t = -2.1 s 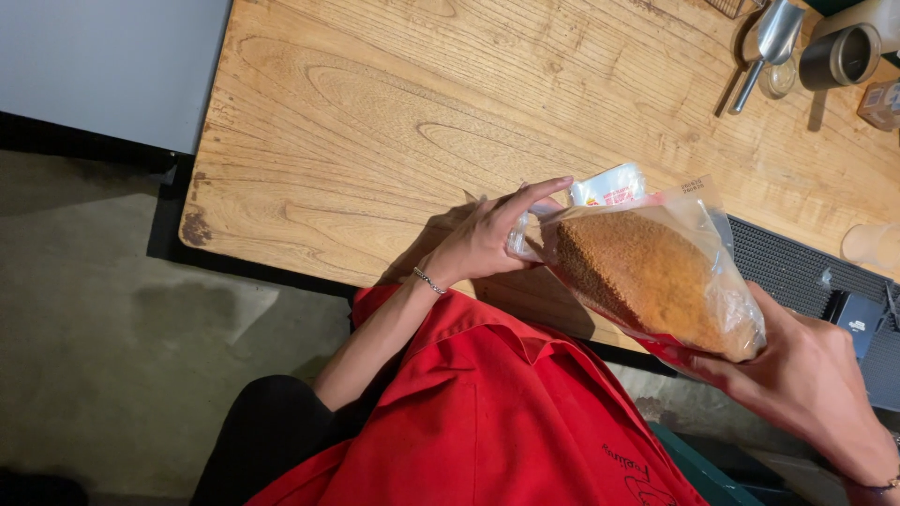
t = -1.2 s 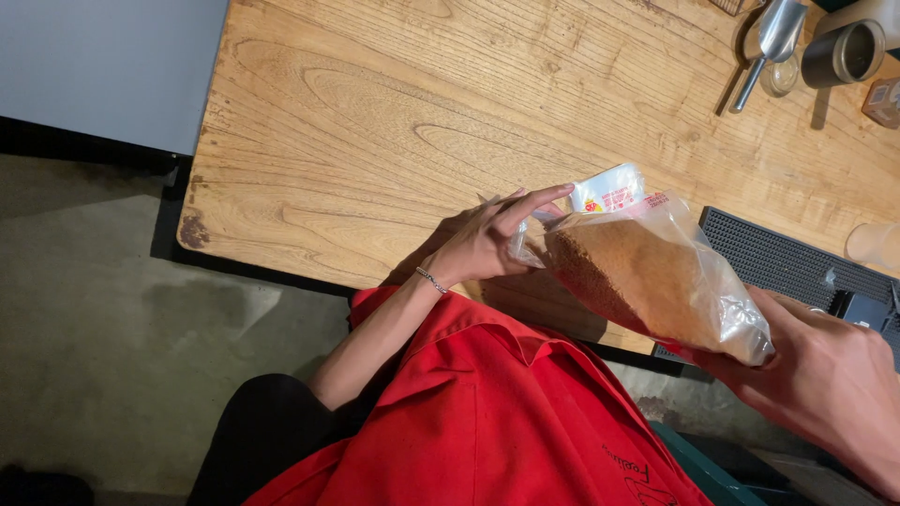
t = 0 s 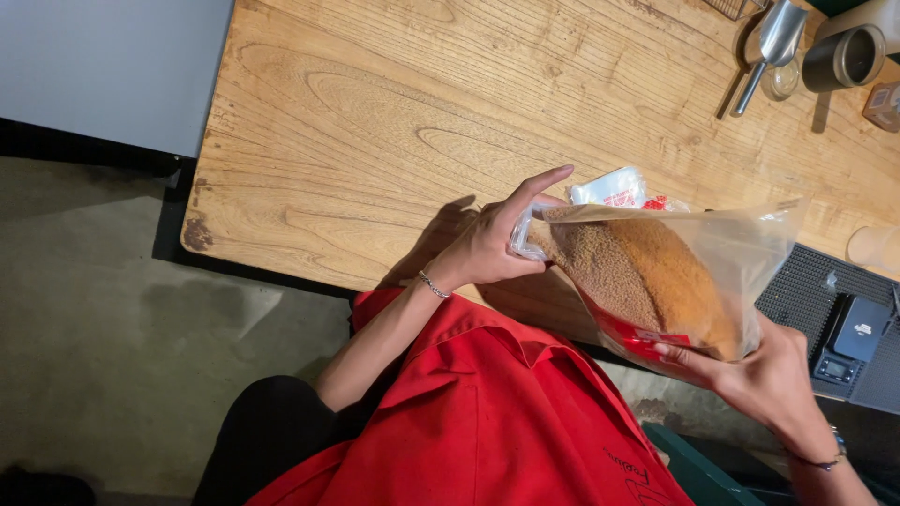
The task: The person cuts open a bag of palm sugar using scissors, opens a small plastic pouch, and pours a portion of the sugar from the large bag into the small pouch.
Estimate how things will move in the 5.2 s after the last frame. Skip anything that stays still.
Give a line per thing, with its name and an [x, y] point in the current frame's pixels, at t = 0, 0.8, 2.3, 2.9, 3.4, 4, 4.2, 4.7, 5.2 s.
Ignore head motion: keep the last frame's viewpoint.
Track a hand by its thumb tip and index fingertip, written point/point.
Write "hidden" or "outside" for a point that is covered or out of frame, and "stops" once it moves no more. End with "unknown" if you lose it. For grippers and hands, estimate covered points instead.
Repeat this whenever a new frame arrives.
large clear bag of palm sugar with red label: [658, 281] [639, 300] [657, 312] [702, 304] [676, 243] [580, 217] [576, 224] [559, 235] [587, 241]
small clear plastic pouch: [530, 233] [605, 250] [569, 253] [590, 300] [585, 219] [506, 187] [502, 184] [468, 177] [477, 185]
left hand: [540, 265]/[566, 171] [635, 292]/[661, 196] [611, 282]/[619, 193] [636, 306]/[636, 241] [627, 222]/[625, 147] [544, 178]/[524, 115] [548, 180]/[519, 123] [516, 175]/[475, 126] [519, 198]/[494, 113]
right hand: [668, 352]/[708, 339] [571, 321]/[614, 251] [760, 315]/[760, 326] [821, 344]/[819, 349] [768, 325]/[824, 240] [559, 276]/[568, 223] [561, 273]/[571, 222] [564, 282]/[580, 236] [577, 323]/[595, 273]

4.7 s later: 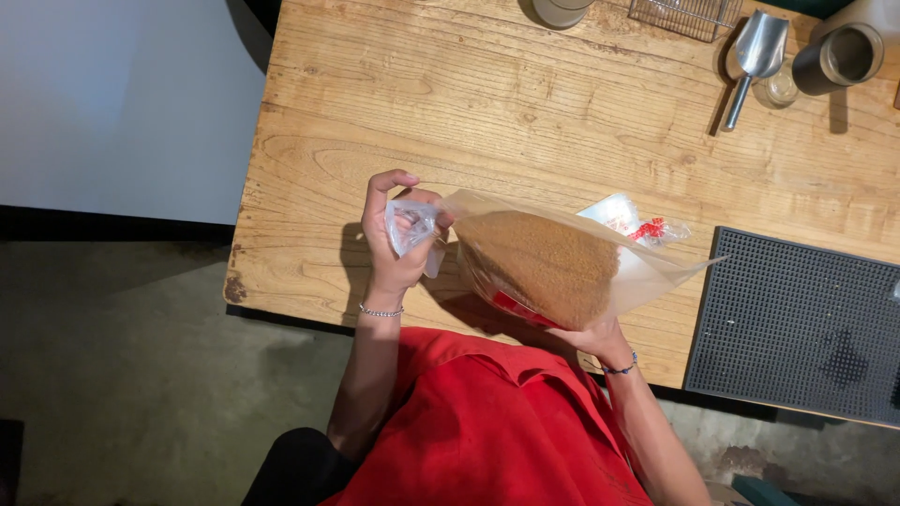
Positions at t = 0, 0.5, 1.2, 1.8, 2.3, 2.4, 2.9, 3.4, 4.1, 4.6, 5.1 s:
large clear bag of palm sugar with red label: [548, 267] [567, 270] [588, 319] [595, 327] [595, 325] stops
small clear plastic pouch: [412, 226] [423, 231] [444, 262] [457, 271] [458, 269] [459, 269] [447, 266] [450, 267] [447, 265] [442, 265] [438, 265]
left hand: [454, 219]/[413, 185] [462, 239]/[428, 172] [476, 271]/[445, 207] [465, 284]/[469, 219] [476, 285]/[469, 218] [473, 286]/[469, 216] [483, 284]/[461, 210] [485, 287]/[460, 209] [480, 292]/[456, 208] [476, 288]/[455, 209] [465, 290]/[453, 208]
right hand: [557, 312]/[571, 266] [563, 352]/[581, 301] [604, 400]/[629, 367] [614, 411]/[638, 374] [633, 415]/[654, 346] [636, 416]/[658, 347] [636, 418]/[658, 361] [645, 418]/[668, 363] [645, 417]/[669, 351] [649, 414]/[675, 365] [643, 414]/[664, 339]

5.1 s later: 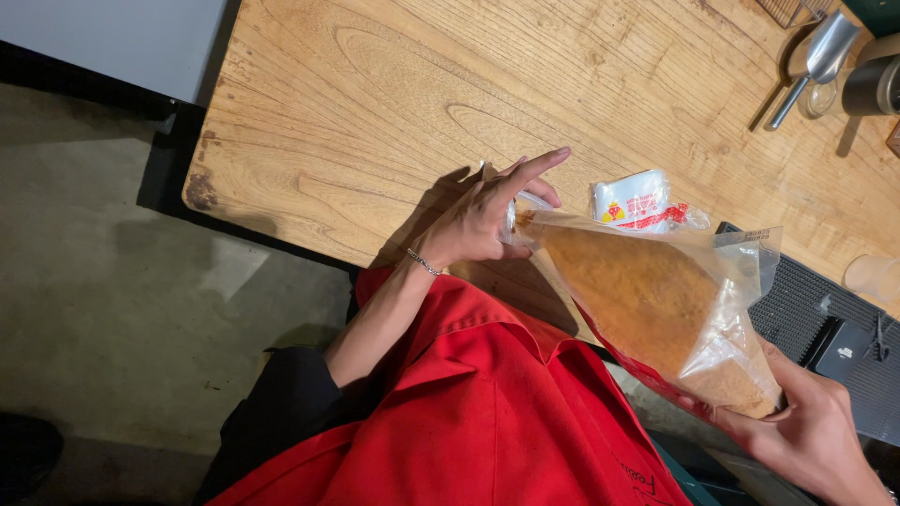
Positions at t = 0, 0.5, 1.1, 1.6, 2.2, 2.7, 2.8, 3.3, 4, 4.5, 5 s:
right hand: [690, 405]/[723, 337] [693, 406]/[728, 335] [699, 406]/[731, 327] [719, 409]/[738, 328] [696, 404]/[730, 328] [714, 406]/[738, 321] [723, 407]/[742, 318] [737, 410]/[739, 318] [734, 409]/[741, 323] [733, 405]/[737, 320] [721, 403]/[740, 322]

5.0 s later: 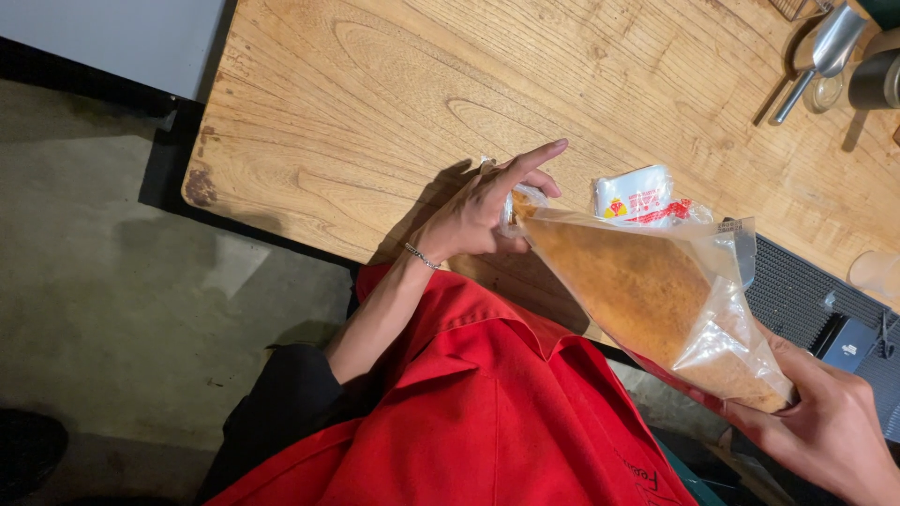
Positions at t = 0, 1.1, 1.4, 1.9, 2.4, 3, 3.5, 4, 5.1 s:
large clear bag of palm sugar with red label: [654, 299] [657, 308] [663, 282] [658, 90] outside outside stops
small clear plastic pouch: [520, 211] [532, 206] [534, 200] [532, 189] [555, 170] [552, 173] [522, 198] [557, 199] [577, 136]
left hand: [537, 257]/[558, 149] [561, 239]/[565, 138] [564, 233]/[554, 125] [559, 218]/[547, 108] [580, 197]/[571, 93] [573, 207]/[578, 102] [559, 225]/[571, 122] [543, 200]/[537, 141] [596, 61]/[581, 76]
right hand: [721, 401]/[741, 320] [696, 378]/[691, 333] [643, 352]/[692, 304] [614, 178]/[654, 150] outside [651, 26]/[702, 6] [537, 194]/[528, 192] [586, 189]/[592, 195] [654, 118]/[662, 97]

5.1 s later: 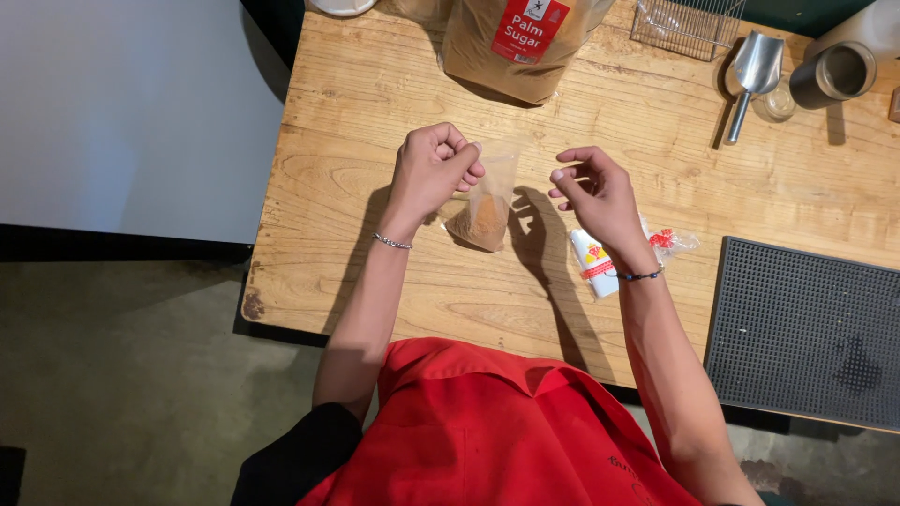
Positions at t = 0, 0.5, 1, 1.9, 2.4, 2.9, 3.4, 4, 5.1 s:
large clear bag of palm sugar with red label: [517, 35] [517, 35] [517, 35] [517, 35] [517, 35] [517, 35] [517, 35] [517, 35] outside
small clear plastic pouch: [485, 204] [422, 62] [422, 25] [484, 221] [490, 246] [497, 238] [495, 247] [507, 238] [511, 228]
left hand: [479, 152]/[473, 164] outside/[408, 12] outside [495, 237]/[485, 260] [489, 235]/[492, 239] [460, 215]/[468, 227] [481, 240]/[461, 201] [483, 244]/[495, 252] [501, 241]/[514, 230]
right hand: [556, 174]/[561, 158] [579, 230]/[584, 221] [601, 253]/[611, 241] [503, 202]/[502, 223] [508, 239]/[509, 240] [534, 225]/[510, 205] [516, 234]/[517, 214] [537, 247]/[517, 240] [517, 52]/[544, 4]

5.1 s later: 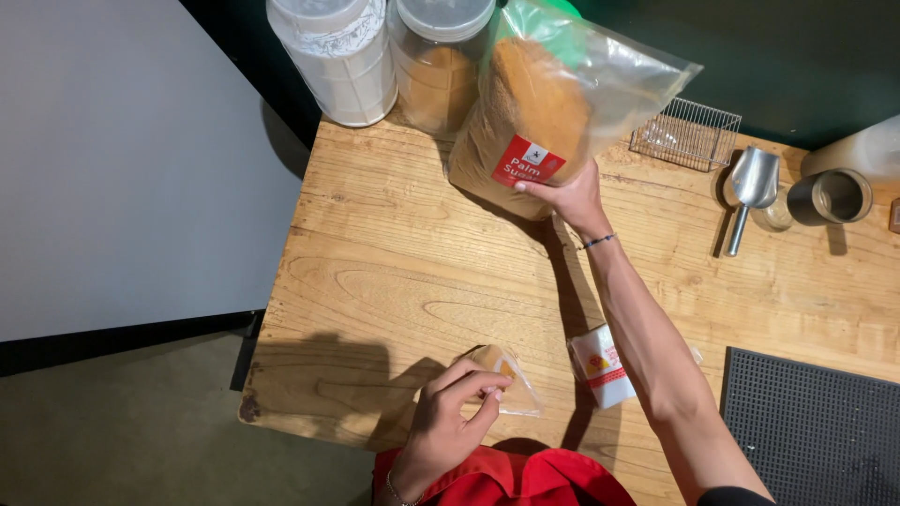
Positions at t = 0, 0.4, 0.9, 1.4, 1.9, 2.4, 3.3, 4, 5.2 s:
large clear bag of palm sugar with red label: [539, 119] [561, 213] [676, 393] [646, 472] [626, 477] [626, 467] [623, 475] [623, 476] [617, 414]
small clear plastic pouch: [506, 379] [505, 383] [508, 380] [509, 387] [508, 388] [504, 386] [500, 384] [495, 382] [493, 349]
left hand: [496, 391]/[509, 382] [487, 387]/[496, 373] [495, 385]/[487, 358] [501, 388]/[489, 357] [497, 391]/[487, 360] [494, 390]/[485, 359] [491, 393]/[483, 358] [489, 392]/[480, 358] [479, 330]/[463, 295]
right hand: [517, 187]/[543, 141] [541, 264]/[594, 214] [732, 422]/[728, 380] outside/[692, 464] outside/[704, 490] outside/[722, 477] outside/[731, 467] outside [637, 483]/[668, 430]

